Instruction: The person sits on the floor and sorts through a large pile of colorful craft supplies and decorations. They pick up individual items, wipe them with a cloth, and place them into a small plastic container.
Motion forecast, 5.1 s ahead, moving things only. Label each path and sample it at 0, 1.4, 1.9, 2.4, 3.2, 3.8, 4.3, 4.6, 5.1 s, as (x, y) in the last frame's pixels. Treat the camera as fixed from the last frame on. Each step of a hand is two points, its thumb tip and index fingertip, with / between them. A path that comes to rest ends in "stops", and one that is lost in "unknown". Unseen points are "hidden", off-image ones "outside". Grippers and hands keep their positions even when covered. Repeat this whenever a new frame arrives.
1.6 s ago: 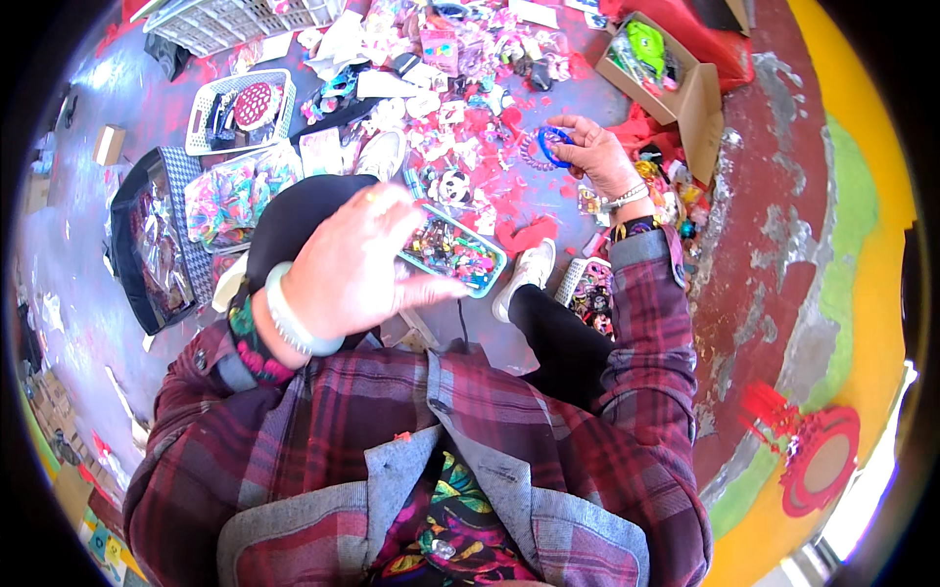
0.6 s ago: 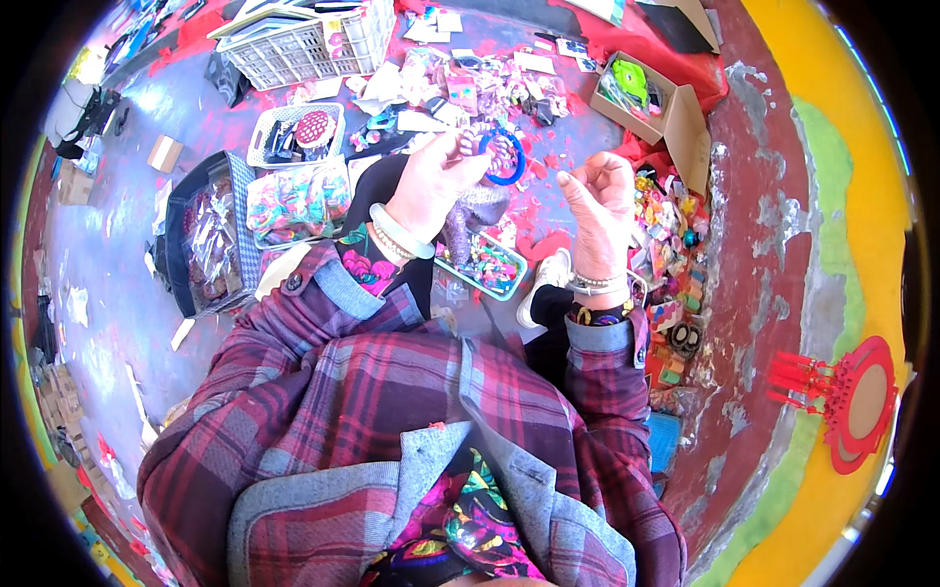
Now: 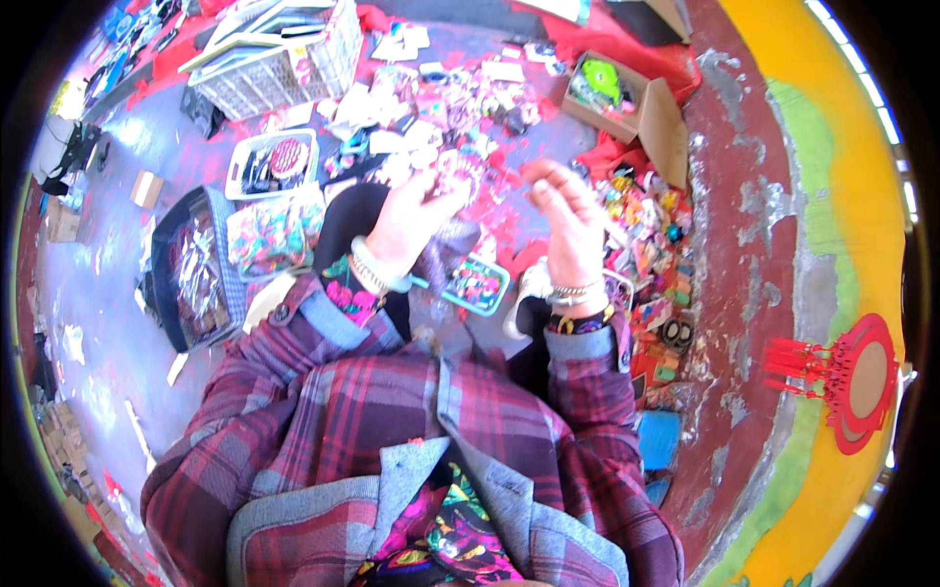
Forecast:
lilac terry cloth: (448, 249) (477, 213) (516, 207) (508, 208) (492, 209) (493, 207) (444, 244) (377, 215) (380, 227)
purple spiral hair ties: (458, 176) hidden (477, 186) (503, 179) (492, 170) (614, 237) (679, 283) (625, 285) (588, 286)
left hand: (461, 196)/(463, 192) (473, 229)/(487, 219) (463, 194)/(468, 192) (493, 193)/(505, 205) (488, 186)/(500, 184) (482, 202)/(489, 184) (428, 210)/(436, 194) (347, 176)/(350, 166) (341, 179)/(345, 171)
right hand: (537, 192)/(540, 167) (471, 213)/(480, 199) (561, 176)/(535, 171) (525, 179)/(524, 162) (509, 180)/(509, 159) (546, 184)/(553, 182) (678, 291)/(680, 286) (616, 337)/(616, 337) (596, 291)/(596, 292)

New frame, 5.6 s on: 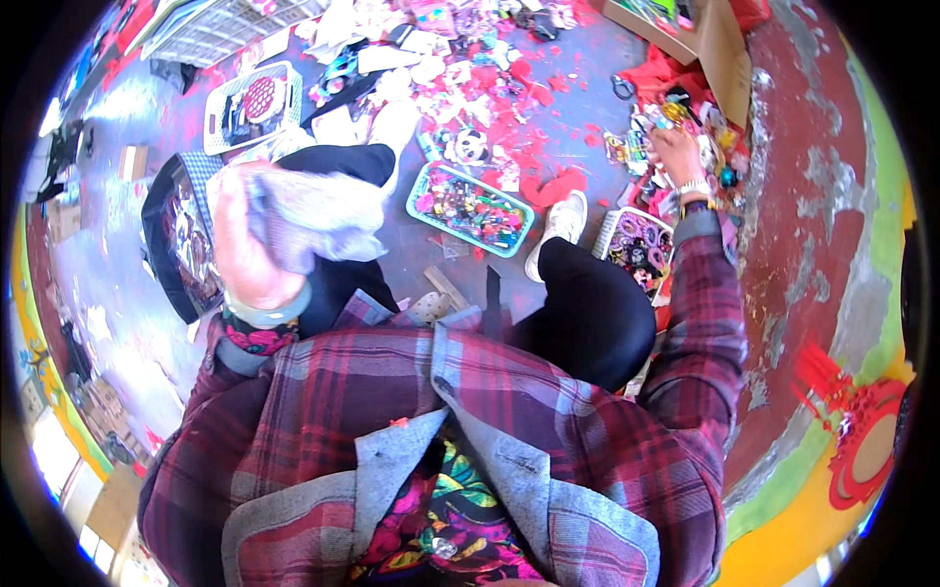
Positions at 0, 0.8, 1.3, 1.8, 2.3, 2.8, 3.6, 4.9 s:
lilac terry cloth: (316, 217) (284, 184) (292, 186) (304, 186) (302, 192) (303, 192) (310, 180) (316, 179)
panda face ornament: (468, 145) (472, 138) (674, 153) hidden hidden hidden hidden hidden
white paper scrap: hidden hidden (449, 129) (449, 129) (449, 129) (449, 129) (456, 129) (480, 122)
left hand: (220, 193)/(257, 176) (172, 188)/(209, 199) (183, 190)/(220, 202) (192, 185)/(231, 203) (187, 195)/(233, 211) (186, 206)/(236, 208) (190, 194)/(246, 199) (201, 177)/(251, 201)
right hand: (654, 137)/(652, 143) (484, 155)/(487, 137) (690, 174)/(682, 167) (509, 166)/(504, 162) (496, 158)/(499, 149) (517, 164)/(520, 157) (483, 166)/(481, 152) (432, 159)/(447, 157)

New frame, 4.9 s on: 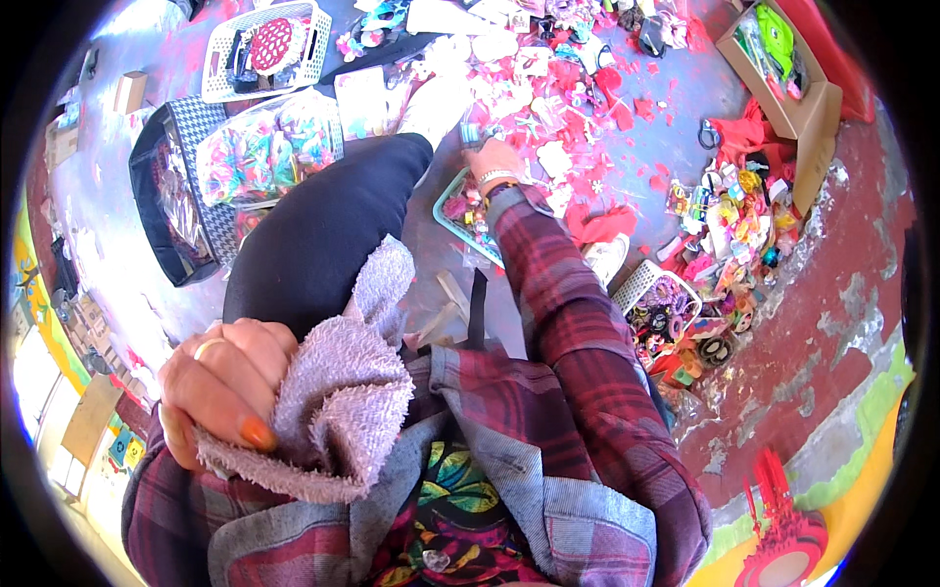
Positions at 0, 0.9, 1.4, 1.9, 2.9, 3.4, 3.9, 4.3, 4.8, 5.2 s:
lilac terry cloth: (338, 387) (323, 384) (321, 395) (324, 385) (315, 369) (319, 370) (327, 368) (329, 376) (318, 368) (317, 363)
small light blue tube: (472, 135) (505, 142) (665, 186) hidden hidden hidden hidden hidden hidden hidden
left hand: (168, 422)/(254, 444) (173, 444)/(236, 436) (158, 419)/(237, 439) (158, 413)/(232, 431) (160, 417)/(229, 435) (156, 404)/(227, 431) (167, 411)/(237, 429) (169, 420)/(245, 438) (173, 441)/(236, 432) (177, 445)/(233, 428)
right hand: (473, 152)/(490, 151) (506, 148)/(509, 141) (671, 184)/(661, 186) (700, 215)/(700, 205) (593, 136)/(599, 129) (595, 145)/(599, 146) (593, 138)/(590, 140) (569, 163)/(578, 160) (593, 138)/(600, 130) (609, 137)/(611, 129)

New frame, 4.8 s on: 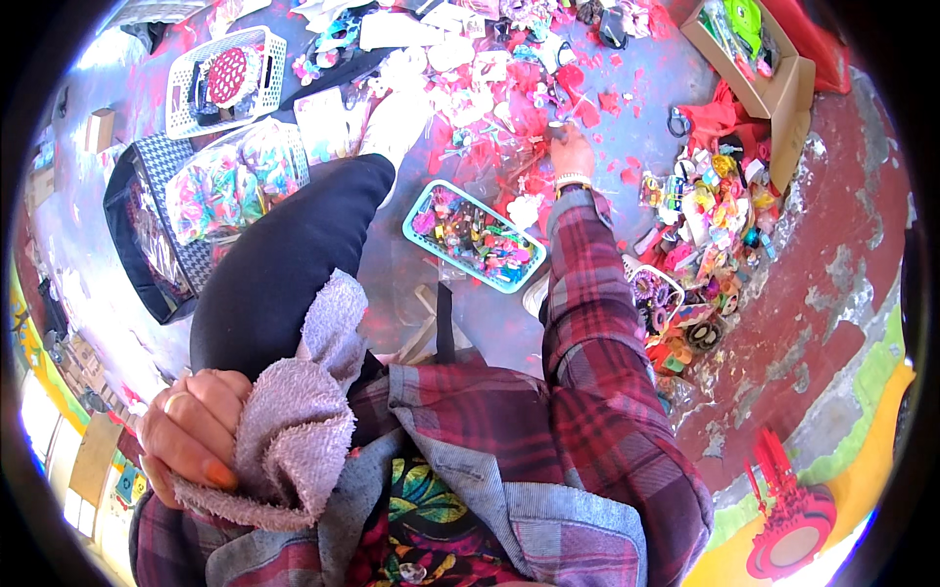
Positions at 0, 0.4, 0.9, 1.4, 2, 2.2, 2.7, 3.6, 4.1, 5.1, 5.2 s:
lilac terry cloth: (292, 420) (290, 416) (295, 425) (284, 417) (292, 420) (296, 423) (298, 420) (300, 422) (312, 431) (302, 422) (301, 424)
dark beaded hair accessory: hidden hidden hidden (546, 96) (554, 155) (556, 157) (556, 157) (564, 151) (571, 162) hidden hidden
left hand: (175, 498)/(228, 486) (180, 501)/(224, 483) (172, 487)/(219, 478) (169, 478)/(213, 477) (176, 498)/(223, 477) (176, 502)/(226, 482) (182, 502)/(227, 481) (186, 511)/(231, 484) (185, 517)/(240, 493) (177, 504)/(232, 484) (176, 507)/(232, 484)
right hand: (559, 138)/(566, 129) (576, 135)/(577, 126) (527, 184)/(523, 185) (550, 104)/(562, 95) (572, 149)/(569, 148) (599, 157)/(594, 152) (613, 159)/(606, 156) (555, 156)/(567, 153) (574, 167)/(564, 155) (515, 130)/(522, 126) (521, 127)/(526, 121)

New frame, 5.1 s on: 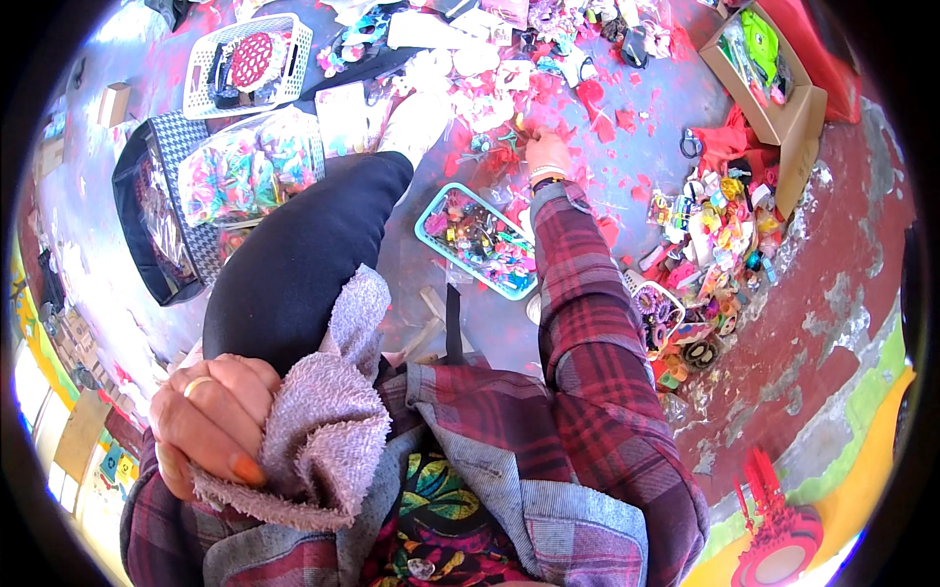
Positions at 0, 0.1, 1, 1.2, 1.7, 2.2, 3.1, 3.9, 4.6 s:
lilac terry cloth: (323, 414) (322, 416) (310, 416) (293, 407) (278, 404) (312, 421) (327, 423) (306, 409) (316, 415)
yellow hair clip: (520, 123) (536, 119) (461, 243) stops
black hair clip on white card: hidden hidden (514, 75) (509, 76) (565, 114) (588, 135) hidden hidden hidden
left hand: (182, 495)/(245, 476) (181, 498)/(245, 476) (175, 469)/(235, 473) (168, 467)/(220, 467) (156, 453)/(208, 461) (158, 453)/(232, 474) (195, 472)/(244, 476) (178, 452)/(227, 464) (197, 486)/(241, 476)
right hand: (531, 139)/(537, 136) (537, 137)/(542, 131) (516, 158)/(518, 140) (520, 94)/(526, 67) (568, 126)/(567, 127) (603, 154)/(598, 162) (751, 215)/(750, 211) (580, 135)/(584, 121) (546, 177)/(544, 177)

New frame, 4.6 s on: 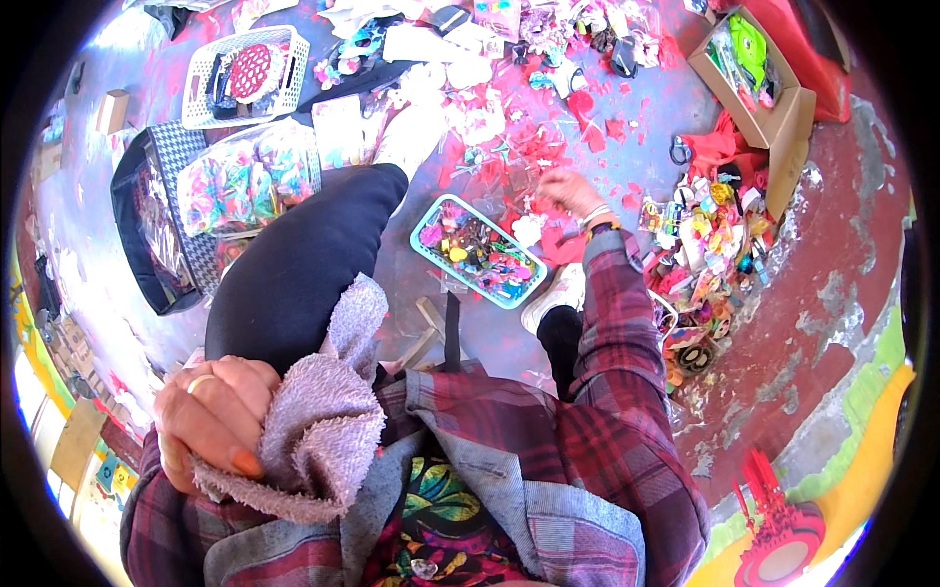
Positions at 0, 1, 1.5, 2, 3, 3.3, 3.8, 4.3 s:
lilac terry cloth: (320, 412) (310, 404) (305, 403) (308, 414) (309, 404) (315, 408) (316, 414) (291, 401)
small pale accessory card: hidden hidden (485, 130) (504, 163) (442, 236) stops
left hand: (203, 480)/(246, 470) (186, 461)/(236, 463) (183, 461)/(233, 459) (165, 448)/(231, 464) (174, 478)/(233, 462) (176, 472)/(235, 462) (170, 443)/(234, 462) (165, 445)/(218, 453)
right hand: (540, 189)/(538, 189) (559, 146)/(562, 143) (514, 117)/(513, 122) (528, 173)/(529, 174) (536, 146)/(546, 140) (578, 159)/(580, 158) (553, 208)/(550, 204) (506, 123)/(503, 112)

